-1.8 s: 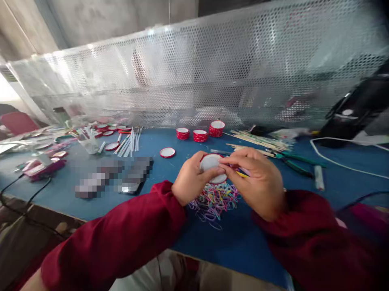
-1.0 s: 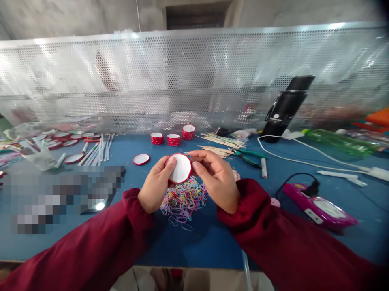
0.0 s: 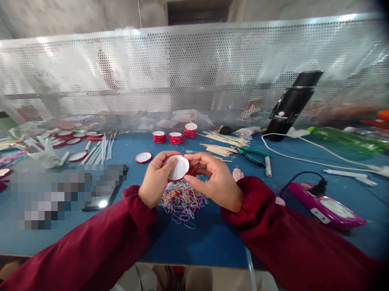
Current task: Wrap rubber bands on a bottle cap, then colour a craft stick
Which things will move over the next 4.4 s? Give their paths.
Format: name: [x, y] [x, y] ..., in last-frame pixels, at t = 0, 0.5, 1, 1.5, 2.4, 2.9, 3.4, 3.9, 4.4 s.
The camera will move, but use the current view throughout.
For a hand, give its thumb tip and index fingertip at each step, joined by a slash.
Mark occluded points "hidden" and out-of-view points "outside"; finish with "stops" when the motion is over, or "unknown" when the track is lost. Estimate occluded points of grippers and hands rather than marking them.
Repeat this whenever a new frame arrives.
red-rimmed white bottle cap: [177, 167] [178, 169] [178, 168] [183, 166] [172, 158] [165, 156] stops
left hand: [180, 158]/[180, 156] [178, 157]/[179, 156] [176, 156]/[179, 153] [180, 160]/[184, 157] [169, 148]/[171, 150] [162, 150]/[164, 147] [171, 154]/[167, 141] [173, 154]/[168, 142] [172, 155]/[165, 144]
right hand: [184, 177]/[184, 160] [182, 182]/[184, 162] [181, 182]/[184, 162] [194, 166]/[194, 168] [195, 158]/[194, 159] [186, 183]/[184, 185] [186, 186]/[185, 187] [193, 176]/[191, 179] [191, 186]/[188, 189]

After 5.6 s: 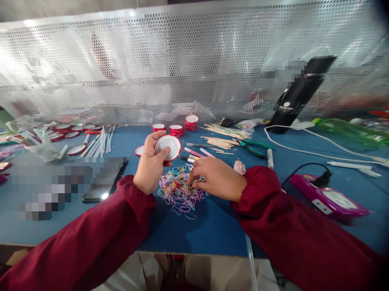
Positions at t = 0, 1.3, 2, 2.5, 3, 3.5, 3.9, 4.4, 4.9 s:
red-rimmed white bottle cap: [168, 148] [173, 149] [173, 150] [174, 150] [174, 150] [181, 153] [182, 154] [176, 149] [178, 154]
small pink rubber band: hidden hidden hidden hidden [205, 187] [194, 159] [191, 164] [191, 164] hidden
left hand: [172, 148]/[166, 133] [176, 151]/[180, 148] [176, 152]/[179, 148] [176, 152]/[179, 148] [177, 152]/[179, 149] [194, 162]/[190, 160] [191, 162]/[190, 166] [181, 155]/[181, 159] [183, 154]/[175, 135]
right hand: [194, 184]/[190, 185] [190, 166]/[189, 164] [210, 180]/[208, 181] [210, 185]/[205, 190] [214, 192]/[214, 193] [194, 161]/[198, 165] [189, 164]/[195, 168] [195, 168]/[192, 173] [185, 176]/[191, 139]

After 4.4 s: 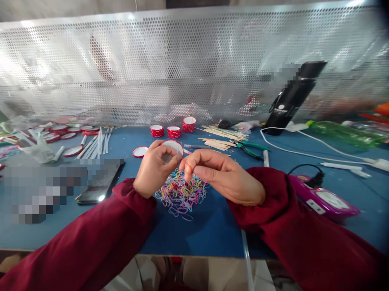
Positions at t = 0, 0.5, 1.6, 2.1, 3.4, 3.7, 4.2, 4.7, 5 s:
red-rimmed white bottle cap: [173, 150] [175, 155] [184, 166] [182, 165] [180, 162] [182, 160] [176, 152] stops
small pink rubber band: [187, 165] hidden [187, 165] [186, 164] [182, 162] [186, 158] [177, 151] stops
left hand: [178, 156]/[178, 160] [180, 155]/[172, 136] [185, 164]/[183, 152] [188, 159]/[182, 152] [180, 154]/[180, 146] [197, 176]/[184, 144] [171, 148]/[172, 142] [170, 149]/[168, 141] [170, 147]/[168, 140]
right hand: [191, 169]/[189, 174] [181, 177]/[187, 140] [181, 183]/[185, 152] [177, 181]/[184, 153] [187, 156]/[188, 150] [191, 154]/[192, 149] [192, 151]/[193, 153] [185, 178]/[186, 178] [187, 170]/[187, 171]

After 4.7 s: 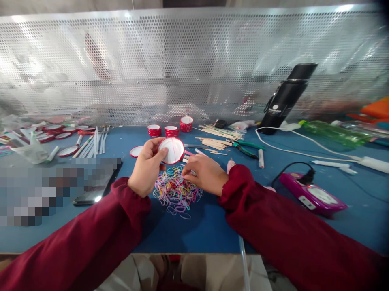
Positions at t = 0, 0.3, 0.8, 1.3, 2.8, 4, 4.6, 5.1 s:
red-rimmed white bottle cap: [171, 151] [171, 150] [171, 150] [169, 148] [177, 149] [174, 155] [176, 157] [183, 156]
small pale rubber band: hidden hidden hidden hidden [183, 155] [180, 158] [196, 151] hidden
left hand: [168, 148]/[167, 140] [168, 146]/[166, 139] [169, 148]/[167, 141] [167, 146]/[164, 139] [180, 154]/[180, 150] [177, 157]/[179, 159] [176, 152]/[181, 151] [178, 158]/[180, 150]
right hand: [183, 177]/[184, 177] [185, 169]/[185, 170] [185, 168]/[186, 169] [182, 177]/[180, 177] [184, 155]/[189, 161] [179, 157]/[182, 162] [191, 154]/[184, 134] [176, 167]/[180, 142]

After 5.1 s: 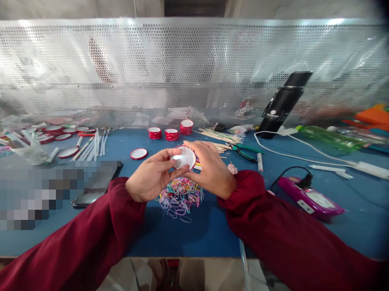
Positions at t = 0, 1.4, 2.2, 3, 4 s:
red-rimmed white bottle cap: [184, 159] [186, 171] [186, 169] [189, 171] [183, 163]
small pale rubber band: hidden [191, 171] [190, 169] [192, 171] [187, 163]
left hand: [179, 161]/[181, 153] [188, 163]/[183, 169] [188, 162]/[180, 168] [193, 164]/[182, 172] [186, 159]/[177, 165]
right hand: [177, 170]/[181, 145] [175, 192]/[184, 157] [174, 191]/[183, 155] [174, 197]/[184, 156] [181, 168]/[184, 159]

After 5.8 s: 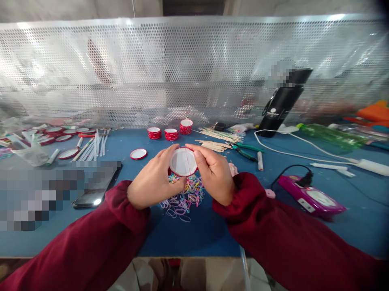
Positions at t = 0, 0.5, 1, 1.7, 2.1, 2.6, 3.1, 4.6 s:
red-rimmed white bottle cap: [183, 162] [184, 161] [186, 158] [176, 152] [178, 154] [167, 141] [175, 153] [170, 150]
left hand: [183, 177]/[181, 145] [182, 177]/[182, 147] [185, 159]/[180, 148] [170, 151]/[164, 159] [173, 152]/[166, 161] [163, 142]/[157, 149] [170, 154]/[164, 160] [165, 150]/[160, 157]
right hand: [195, 151]/[184, 145] [196, 151]/[185, 146] [199, 149]/[189, 141] [188, 157]/[184, 158] [185, 167]/[184, 170] [191, 155]/[189, 158] [198, 165]/[196, 167] [176, 181]/[175, 182]

